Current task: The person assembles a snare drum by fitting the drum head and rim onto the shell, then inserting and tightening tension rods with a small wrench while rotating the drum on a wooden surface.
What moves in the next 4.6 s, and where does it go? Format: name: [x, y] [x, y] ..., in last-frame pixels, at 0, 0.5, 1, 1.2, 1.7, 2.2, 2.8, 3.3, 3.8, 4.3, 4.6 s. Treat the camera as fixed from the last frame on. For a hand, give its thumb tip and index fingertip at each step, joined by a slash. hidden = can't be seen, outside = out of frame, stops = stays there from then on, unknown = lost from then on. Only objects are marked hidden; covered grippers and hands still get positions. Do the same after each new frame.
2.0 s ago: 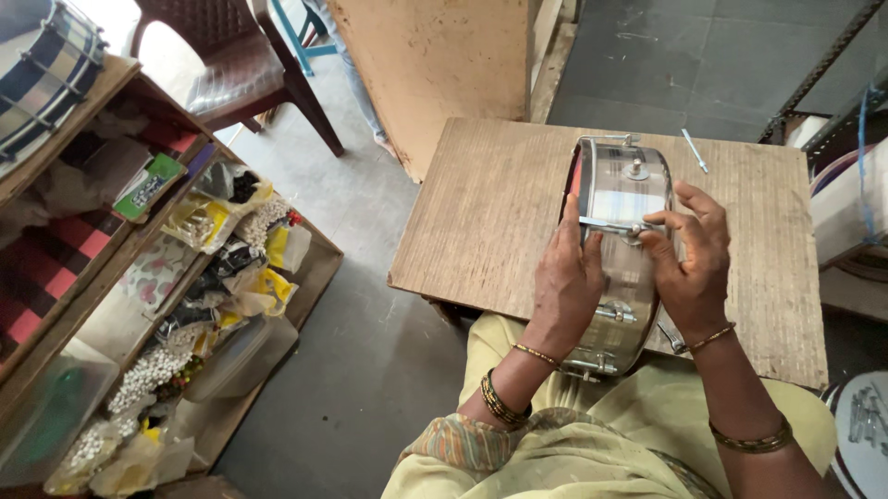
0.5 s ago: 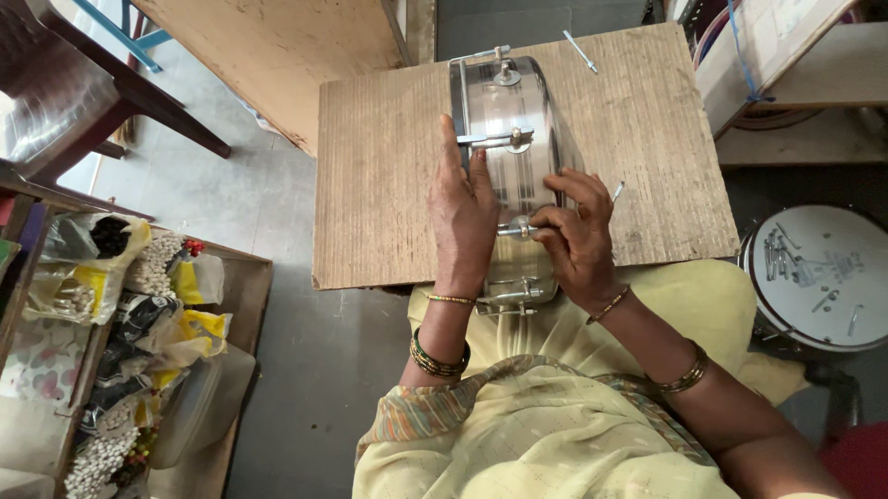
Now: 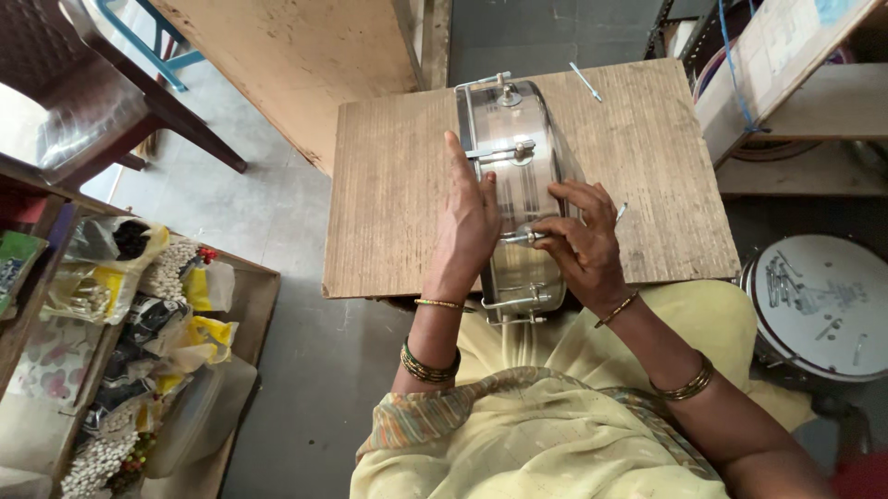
steel snare drum: [516, 198] [516, 196] [520, 189] [518, 200] [526, 205] [527, 212] [530, 223] [534, 226] [536, 215] [527, 202] [525, 195]
left hand: [490, 169]/[438, 123] [487, 172]/[452, 129] [490, 162]/[455, 119] [492, 176]/[458, 133] [504, 198]/[469, 151] [510, 210]/[471, 163] [507, 215]/[467, 168] [509, 213]/[469, 168] [511, 203]/[469, 159] [507, 204]/[467, 158] [500, 206]/[461, 161]
right hand: [536, 242]/[537, 227] [537, 238]/[545, 225] [544, 221]/[546, 212] [563, 192]/[563, 182] [548, 173]/[553, 162] [551, 183]/[554, 172] [546, 189]/[557, 180] [550, 190]/[555, 178] [556, 184]/[561, 171] [557, 174]/[558, 173] [551, 178]/[552, 175]

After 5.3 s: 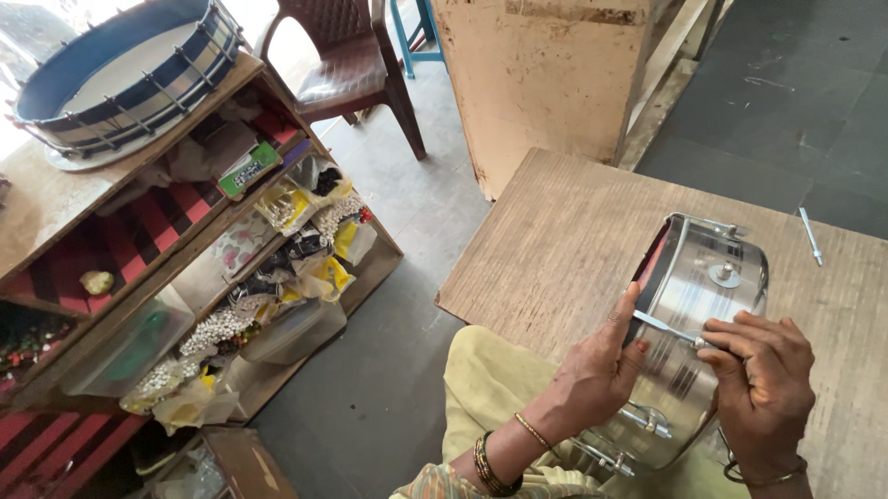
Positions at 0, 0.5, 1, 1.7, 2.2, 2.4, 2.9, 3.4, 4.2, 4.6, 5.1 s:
steel snare drum: [687, 342] [684, 349] [677, 377] [642, 363] [636, 364] [629, 372] [658, 364] [683, 368] [655, 335] [667, 362] [655, 363]
left hand: [643, 345]/[629, 280] [652, 347]/[639, 281] [702, 307]/[671, 243] [646, 285]/[640, 261] [621, 294]/[624, 268] [609, 321]/[607, 284] [610, 361]/[605, 315] [644, 355]/[641, 305] [595, 329]/[591, 291] [605, 348]/[600, 302] [598, 338]/[595, 297]
right hand: [705, 345]/[710, 348] [717, 343]/[722, 350] [705, 387]/[706, 381] [723, 412]/[698, 410] [658, 408]/[631, 406] [665, 413]/[635, 405] [704, 389]/[674, 378] [716, 404]/[698, 388] [765, 438]/[771, 436] [717, 403]/[744, 420] [727, 421]/[741, 435]

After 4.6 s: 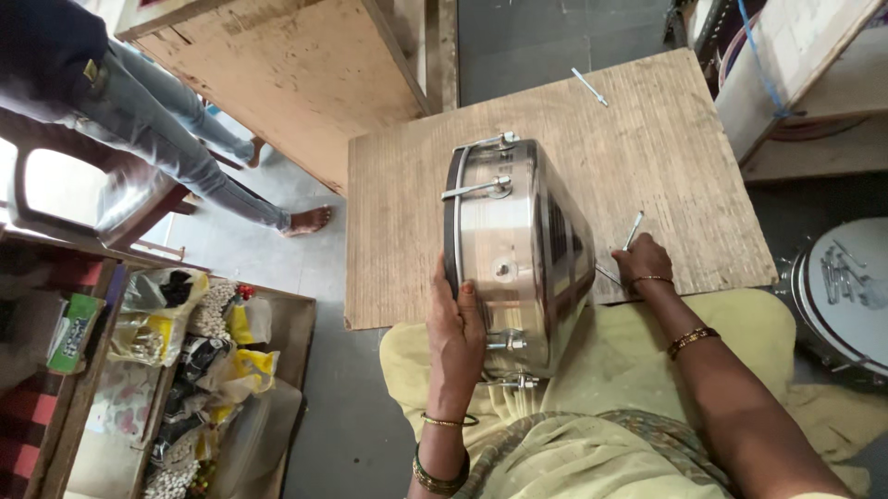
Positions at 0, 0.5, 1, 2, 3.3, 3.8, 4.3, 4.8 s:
hooked metal tension rod: [634, 230] [634, 241] [663, 202] [483, 255] [500, 242] [468, 243] [479, 248] [480, 251]
left hand: [465, 283]/[442, 249] [461, 278]/[442, 246] [469, 272]/[446, 240] [474, 260]/[449, 226] [474, 256]/[452, 223] [476, 259]/[424, 225] [475, 258]/[442, 228] [477, 260]/[443, 235]
right hand: [611, 252]/[636, 251] [627, 260]/[643, 263] [701, 189]/[700, 182] [497, 231]/[489, 212] [543, 248]/[552, 232] [509, 251]/[518, 238] [523, 247]/[526, 230] [523, 244]/[527, 234]

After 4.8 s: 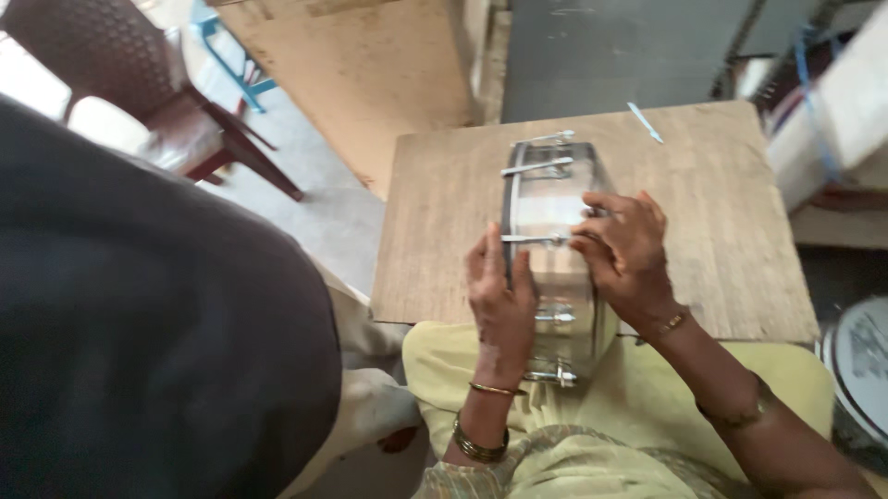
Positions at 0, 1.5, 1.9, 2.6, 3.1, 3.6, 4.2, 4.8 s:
right hand: [572, 242]/[577, 232] [606, 252]/[597, 222] [570, 257]/[565, 246] [565, 242]/[569, 231] [560, 244]/[574, 221] [560, 236]/[564, 226] [554, 236]/[559, 225] [553, 241]/[561, 232]

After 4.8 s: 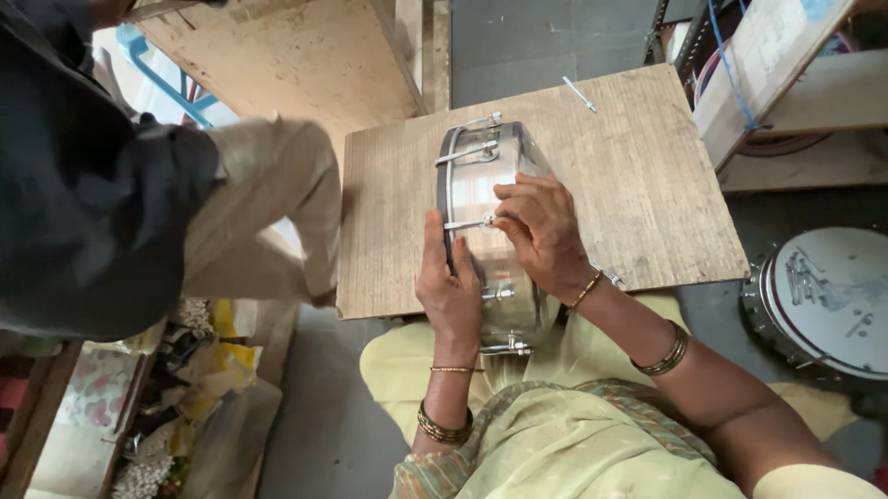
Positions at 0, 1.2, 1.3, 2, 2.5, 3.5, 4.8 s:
steel snare drum: [497, 236] [498, 230] [498, 230] [501, 233] [498, 234] [505, 256] [504, 257]
hooked metal tension rod: [472, 223] [482, 222] [482, 222] [484, 227] [477, 228] [484, 233] [485, 236]
left hand: [457, 238]/[434, 211] [471, 241]/[439, 210] [472, 242]/[439, 210] [473, 245]/[440, 214] stops
right hand: [496, 221]/[502, 211] [516, 221]/[515, 208] [513, 216]/[514, 207] [516, 223]/[515, 210] [513, 225]/[513, 215] [514, 239]/[514, 221] [514, 240]/[511, 226]

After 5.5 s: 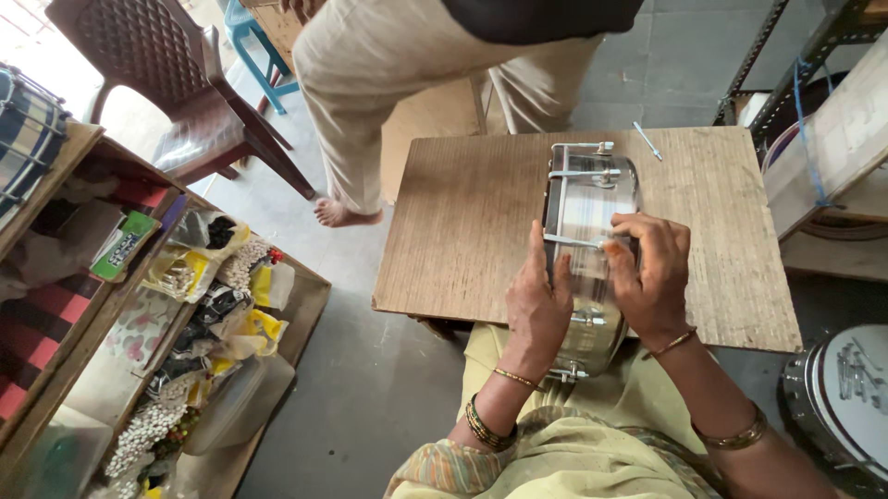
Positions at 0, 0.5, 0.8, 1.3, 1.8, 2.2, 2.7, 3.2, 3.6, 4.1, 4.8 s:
steel snare drum: [590, 258] [592, 257] [592, 253] [589, 251] [588, 253] [585, 248] [587, 241] stops
hooked metal tension rod: [576, 241] [577, 235] [581, 237] [575, 232] [573, 228] [574, 227] [572, 223] [573, 191] [575, 180] [580, 176] [581, 174]
small metal wrench: [672, 305] [672, 305] [672, 305] [672, 305] [672, 305] [672, 305] [672, 305] [672, 305] [629, 306] [630, 311] [647, 309]
left hand: [566, 258]/[532, 221] [567, 252]/[535, 215] [568, 253]/[537, 215] [563, 247]/[536, 212] [562, 247]/[531, 209] [560, 245]/[532, 205] [561, 241]/[531, 201] [555, 205]/[531, 171] [560, 196]/[535, 161] [564, 191]/[538, 157] [563, 188]/[536, 154]
right hand: [610, 241]/[619, 230] [612, 248]/[617, 231] [624, 230]/[626, 219] [600, 241]/[611, 231] [600, 231]/[611, 223] [604, 233]/[612, 223] [603, 228]/[614, 220] [630, 217]/[628, 196] [625, 344]/[635, 325] [640, 343]/[637, 329] [650, 307]/[658, 306]

